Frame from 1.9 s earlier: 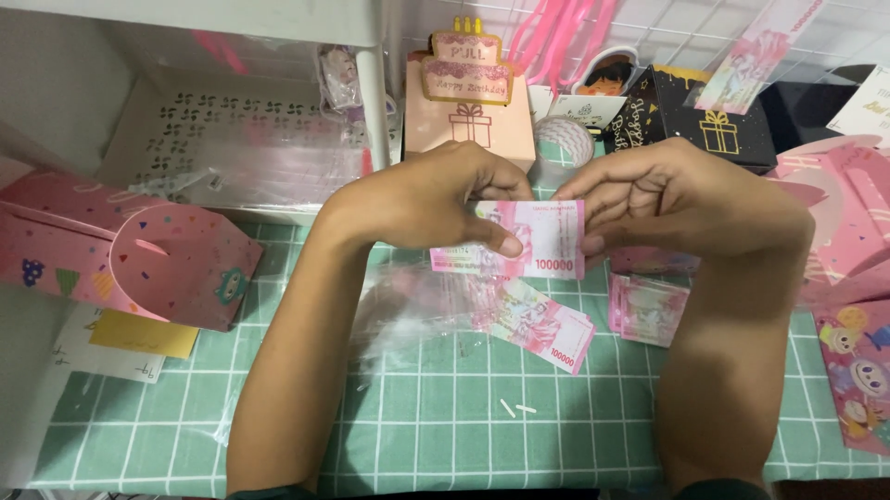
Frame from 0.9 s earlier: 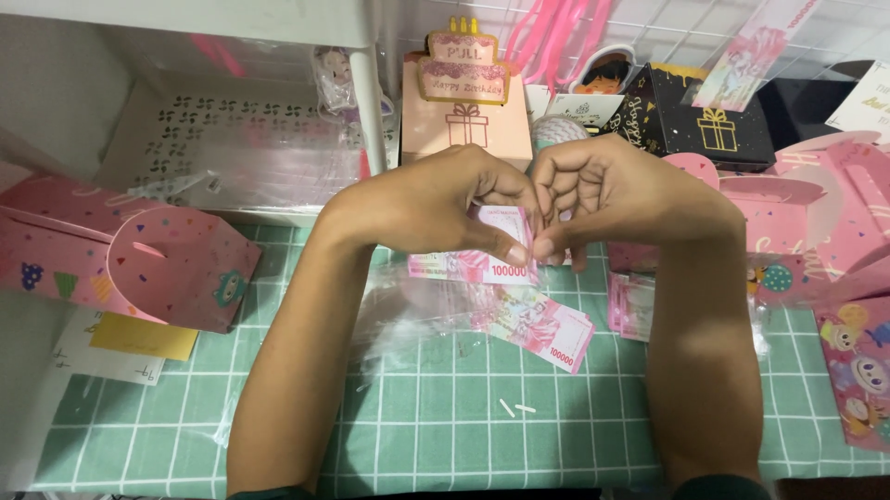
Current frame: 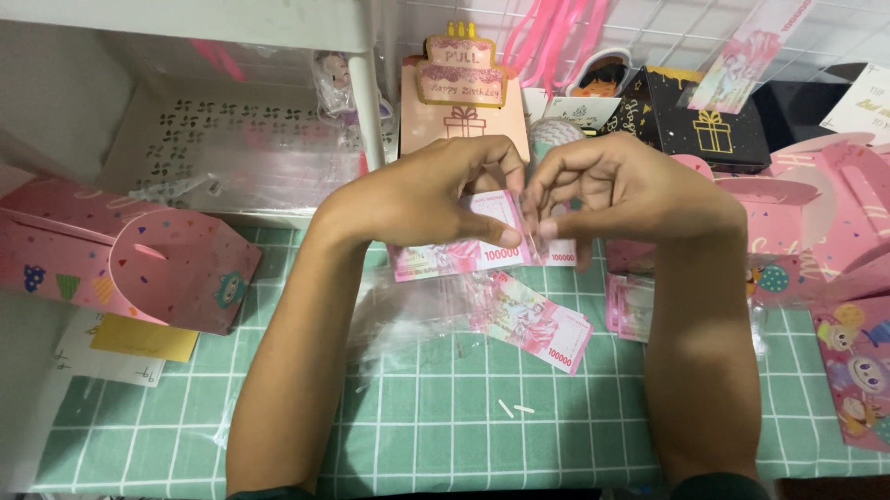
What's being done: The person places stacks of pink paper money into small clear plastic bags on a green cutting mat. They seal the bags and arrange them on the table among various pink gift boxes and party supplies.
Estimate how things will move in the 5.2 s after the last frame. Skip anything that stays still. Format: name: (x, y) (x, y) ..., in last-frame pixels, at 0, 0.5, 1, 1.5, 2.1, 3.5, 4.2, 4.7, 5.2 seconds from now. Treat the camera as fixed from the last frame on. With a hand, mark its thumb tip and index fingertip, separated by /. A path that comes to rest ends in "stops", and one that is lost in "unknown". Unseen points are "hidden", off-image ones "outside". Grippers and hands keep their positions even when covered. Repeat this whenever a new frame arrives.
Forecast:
pink banknote in clear plastic bag: (464, 247) (462, 250) (469, 246) (465, 243) (476, 249) (673, 309) stops
pink 100000 banknote: (531, 322) (531, 322) (531, 322) (531, 322) (531, 322) (531, 322) (557, 309) (562, 290) (575, 300)
small clear plastic bag: hidden hidden hidden hidden hidden (450, 309) (457, 282) (448, 272) (460, 251)
left hand: (520, 247)/(518, 201) (514, 245)/(520, 200) (523, 246)/(515, 188) (507, 238)/(513, 187) (529, 244)/(530, 182) (474, 241)/(479, 234) (440, 254)/(471, 256) (456, 251)/(461, 250) (479, 258)/(478, 249)
right hand: (541, 232)/(527, 215) (546, 231)/(529, 227) (525, 224)/(520, 196) (530, 222)/(522, 209) (552, 241)/(525, 161) (613, 332)/(630, 319) (564, 331)/(581, 319) (607, 326)/(601, 315) (593, 323)/(609, 307)

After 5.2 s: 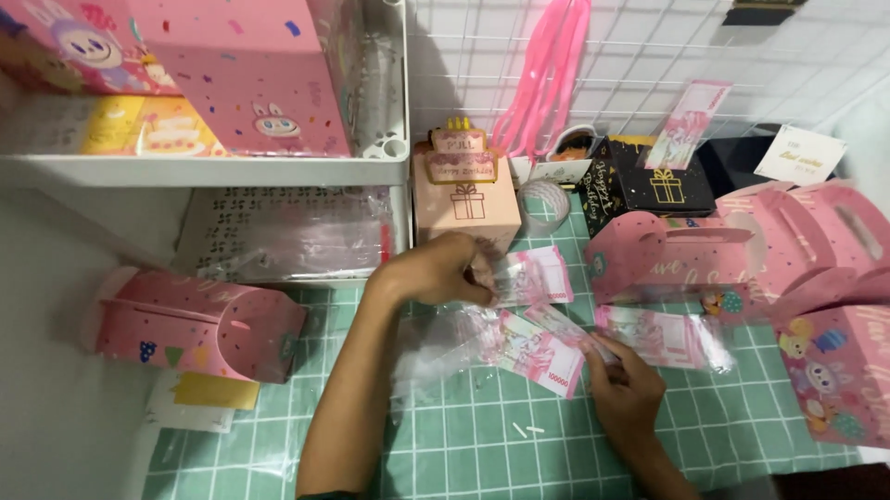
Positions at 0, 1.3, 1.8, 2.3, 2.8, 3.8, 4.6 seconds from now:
pink 100000 banknote: (570, 332) (592, 258) (591, 265) (587, 271) (583, 272) (582, 267) (569, 266)
small clear plastic bag: (476, 303) (483, 292) (490, 300) (494, 305) (491, 305) (481, 301) (481, 295)
left hand: (491, 307)/(489, 300) (507, 299)/(506, 299) (514, 306)/(516, 304) (513, 309)/(514, 308) (512, 306)/(509, 306) (509, 296)/(509, 298) (517, 287)/(487, 296)
right hand: (587, 350)/(598, 336) (613, 247)/(597, 229) (614, 259)/(590, 244) (609, 263)/(584, 244) (601, 261)/(578, 247) (595, 256)/(577, 245) (585, 258)/(576, 245)

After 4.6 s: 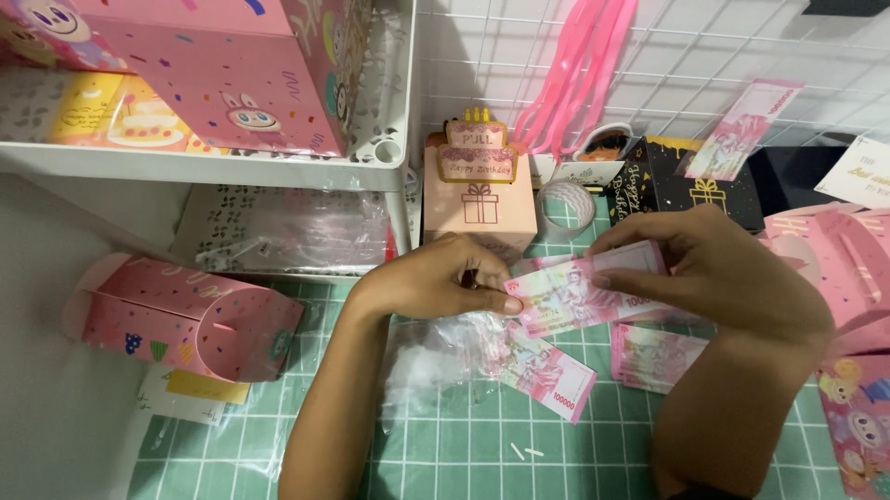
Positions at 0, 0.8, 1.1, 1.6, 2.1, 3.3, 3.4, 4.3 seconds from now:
pink 100000 banknote: (584, 292) (557, 257) (548, 255) (536, 260) (552, 255) (558, 256) (560, 255) (552, 262)
small clear plastic bag: (480, 317) (503, 295) (510, 289) (514, 287) (518, 287) (527, 283) (530, 281) (537, 272)
left hand: (522, 312)/(487, 318) (531, 287)/(514, 296) (535, 282)/(496, 291) (535, 279)/(486, 286) (534, 286)/(515, 297) (533, 290)/(516, 300) (534, 286)/(496, 297) (526, 278)/(488, 281)
right hand: (603, 284)/(594, 268) (578, 279)/(588, 263) (558, 303)/(564, 270) (537, 290)/(531, 275) (551, 263)/(563, 275) (583, 256)/(578, 239) (598, 234)/(578, 194) (586, 245)/(588, 240)

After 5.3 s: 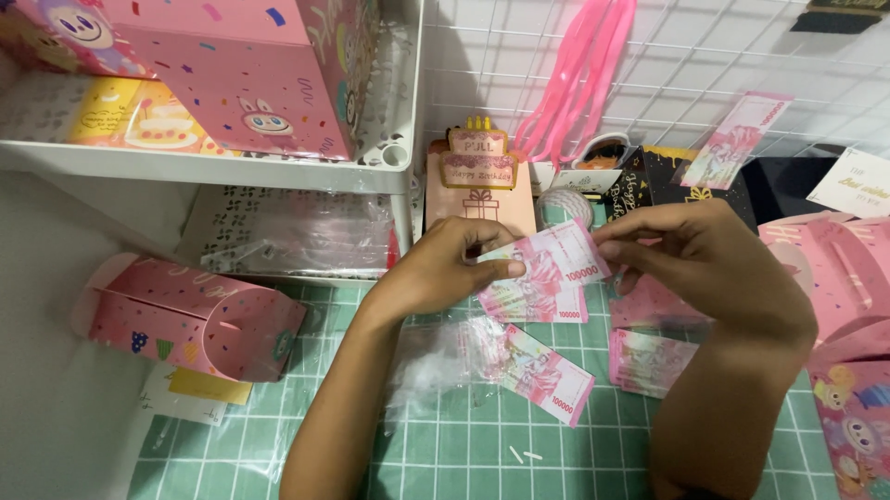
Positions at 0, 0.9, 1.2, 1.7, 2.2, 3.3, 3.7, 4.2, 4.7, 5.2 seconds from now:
pink 100000 banknote: (540, 272) (500, 289) (498, 288) (499, 296) (498, 299) (494, 299) (507, 287) (519, 283) (548, 290) (563, 300)
small clear plastic bag: (540, 272) (500, 289) (498, 288) (499, 296) (498, 299) (504, 296) (517, 284) (531, 278) (556, 287) (570, 297)
left hand: (529, 268)/(530, 265) (532, 273)/(532, 275) (535, 275)/(541, 270) (537, 283)/(540, 279) (533, 287)/(538, 285) (539, 280)/(538, 284) (513, 281)/(510, 283) (513, 287)/(501, 290) (517, 305)/(508, 304) (540, 309)/(505, 311)
right hand: (612, 255)/(588, 242) (553, 279)/(540, 268) (547, 273)/(532, 255) (551, 284)/(536, 261) (566, 287)/(545, 260) (546, 292)/(539, 256) (571, 276)/(555, 250) (581, 275)/(570, 251) (598, 280)/(590, 253) (596, 310)/(590, 224)

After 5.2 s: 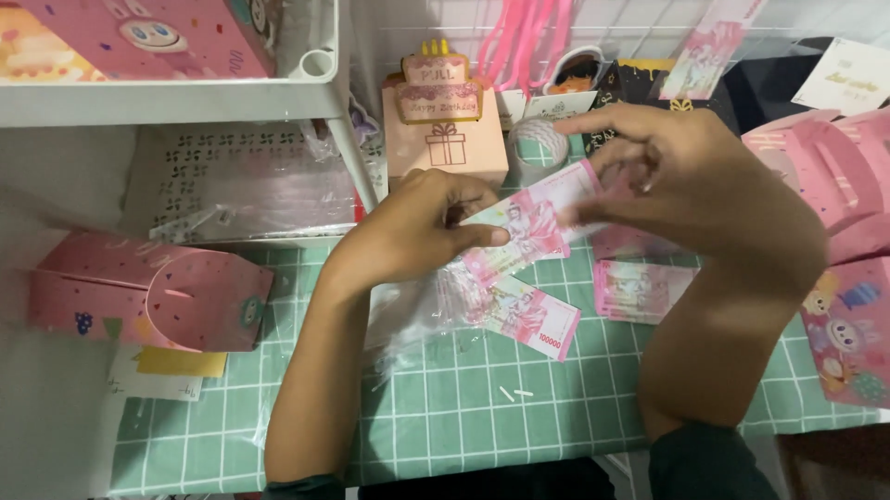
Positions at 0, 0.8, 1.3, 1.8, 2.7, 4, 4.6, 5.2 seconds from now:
pink 100000 banknote: (533, 224) (652, 295) stops
small clear plastic bag: (541, 221) (658, 296) stops
pink 100000 banknote: (526, 314) (526, 314) (526, 314) (524, 301) (547, 250) (537, 246) (508, 252) (501, 242)
small clear plastic bag: hidden hidden hidden (421, 297) (428, 296) (437, 288) (437, 293) (437, 286)
left hand: (510, 239)/(471, 243) (482, 280)/(482, 274) (453, 230)/(455, 233) (451, 227)/(456, 228) (461, 287)/(474, 269) (466, 264)/(470, 255) (476, 280)/(474, 259) (461, 255)/(467, 242)
right hand: (568, 230)/(557, 137) (668, 299)/(694, 271) (555, 326)/(579, 293) (541, 310)/(549, 293) (544, 276)/(556, 267) (546, 270)/(554, 256) (528, 264)/(498, 257) (496, 268)/(497, 265)

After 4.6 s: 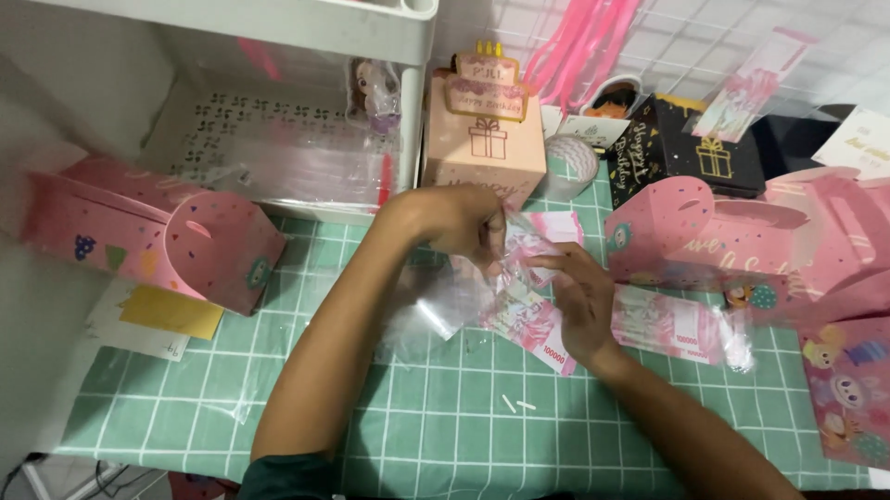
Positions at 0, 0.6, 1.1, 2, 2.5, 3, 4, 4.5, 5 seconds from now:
pink 100000 banknote: (535, 253) (528, 244) (528, 236) (525, 235) (552, 227) (596, 197) (675, 132) (656, 165) (655, 181)
small clear plastic bag: (448, 292) (450, 283) (455, 280) (455, 283) (463, 279) (474, 248) (505, 218) (497, 228) (503, 241)
left hand: (497, 277)/(496, 258) (486, 250)/(492, 239) (470, 232)/(489, 237) (474, 243)/(481, 242) (454, 240)/(466, 238) (517, 206)/(512, 207) (563, 186)/(558, 197) (555, 201)/(546, 207) (551, 222)/(551, 218)
right hand: (556, 267)/(524, 257) (517, 270)/(519, 267) (524, 269)/(524, 275) (533, 261)/(526, 280) (570, 251)/(556, 271) (612, 219)/(602, 250) (697, 139)/(722, 121) (678, 152)/(694, 157) (670, 165)/(687, 164)

